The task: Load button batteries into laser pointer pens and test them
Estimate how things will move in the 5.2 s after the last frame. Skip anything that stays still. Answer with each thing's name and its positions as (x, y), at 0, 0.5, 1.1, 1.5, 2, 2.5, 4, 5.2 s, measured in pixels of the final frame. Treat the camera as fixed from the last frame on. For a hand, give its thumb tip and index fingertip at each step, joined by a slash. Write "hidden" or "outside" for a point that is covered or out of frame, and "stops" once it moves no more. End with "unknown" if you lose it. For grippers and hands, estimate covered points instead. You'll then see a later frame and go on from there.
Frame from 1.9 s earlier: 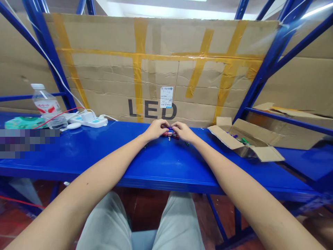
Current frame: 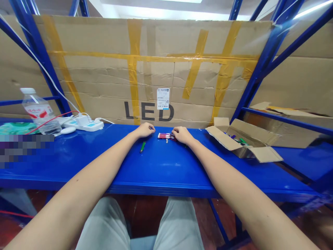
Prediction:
green laser pointer pen: (143, 147) (143, 145) (171, 135) (179, 128) (176, 131) (172, 136) (173, 138) hidden
left hand: (154, 132)/(156, 132) (146, 144)/(147, 142) (157, 146)/(157, 146) (166, 139)/(167, 143) (159, 141)/(161, 143) (165, 133)/(167, 135) (168, 142)/(169, 143) (172, 137)/(173, 138)
right hand: (173, 131)/(172, 135) (153, 143)/(152, 145) (173, 141)/(169, 134) (177, 132)/(179, 130) (173, 136)/(176, 133) (173, 143)/(173, 140) (175, 145)/(173, 142) (172, 140)/(173, 138)

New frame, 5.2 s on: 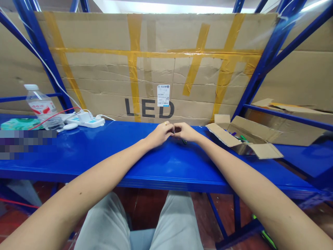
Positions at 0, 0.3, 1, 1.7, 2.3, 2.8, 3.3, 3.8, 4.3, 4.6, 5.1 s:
left hand: (171, 133)/(172, 134) (171, 131)/(173, 128) (156, 139)/(159, 138) (165, 131)/(166, 132) (169, 128)/(168, 131) (168, 128)/(168, 130) (168, 129)/(169, 131) (169, 127)/(169, 130) (168, 128)/(169, 131) stops
right hand: (171, 136)/(173, 134) (173, 137)/(171, 133) (172, 139)/(173, 135) (171, 135)/(166, 134) (174, 130)/(171, 128) (172, 128)/(170, 131) (170, 131)/(167, 133) (175, 127)/(172, 129) (172, 129)/(174, 129) stops

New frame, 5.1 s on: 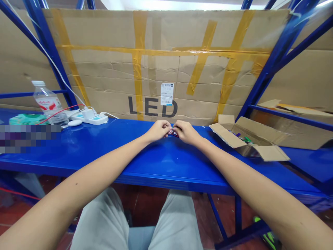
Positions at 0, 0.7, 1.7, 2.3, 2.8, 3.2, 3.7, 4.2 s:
left hand: (171, 128)/(171, 131) (171, 127)/(171, 130) (168, 125)/(168, 123) (171, 126)/(170, 128) (172, 125)/(168, 130) (171, 124)/(171, 127) stops

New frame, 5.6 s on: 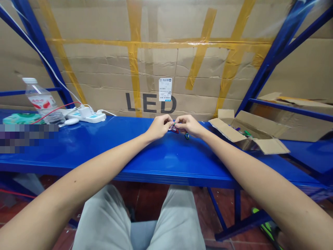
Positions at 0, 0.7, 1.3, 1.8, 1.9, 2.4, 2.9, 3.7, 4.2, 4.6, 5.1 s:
green laser pointer pen: (175, 124) (178, 127) (174, 125) (170, 120) (170, 120) (164, 119) (164, 124) (167, 123) (170, 126) (171, 124) (171, 122)
dark green pen end cap: (187, 136) (187, 136) (187, 136) (187, 136) (186, 135) (187, 122) (169, 123) (170, 122) (174, 122) (174, 121) hidden
left hand: (173, 122)/(171, 125) (175, 126)/(177, 129) (176, 136)/(178, 120) (176, 129)/(170, 115) (175, 130)/(170, 116) (168, 125)/(165, 116) (170, 126)/(166, 128) (170, 125)/(167, 127) (169, 126)/(170, 129) (170, 125)/(172, 126) (169, 119)/(167, 124)
right hand: (173, 126)/(176, 127) (178, 128)/(178, 129) (172, 118)/(171, 119) (185, 129)/(190, 130) (183, 136)/(189, 135) (186, 124)/(183, 120) (169, 128)/(163, 126) (172, 127)/(166, 126) (176, 124)/(172, 122) (174, 123)/(172, 122) (172, 128)/(170, 124)

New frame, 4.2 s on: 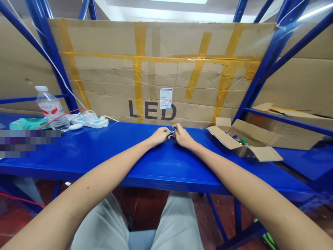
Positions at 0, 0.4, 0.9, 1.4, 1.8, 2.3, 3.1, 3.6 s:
left hand: (170, 133)/(171, 136) (171, 131)/(172, 132) (170, 126)/(168, 130) (169, 125)/(168, 128) (165, 118)/(168, 126) (151, 112)/(165, 118) (153, 112)/(168, 121) (153, 113)/(168, 121)
right hand: (176, 130)/(172, 129) (175, 130)/(172, 129) (172, 134)/(171, 131) (173, 131)/(171, 134) (172, 131)/(174, 135) (174, 132)/(173, 138) (173, 133)/(172, 138) (173, 132)/(170, 137)

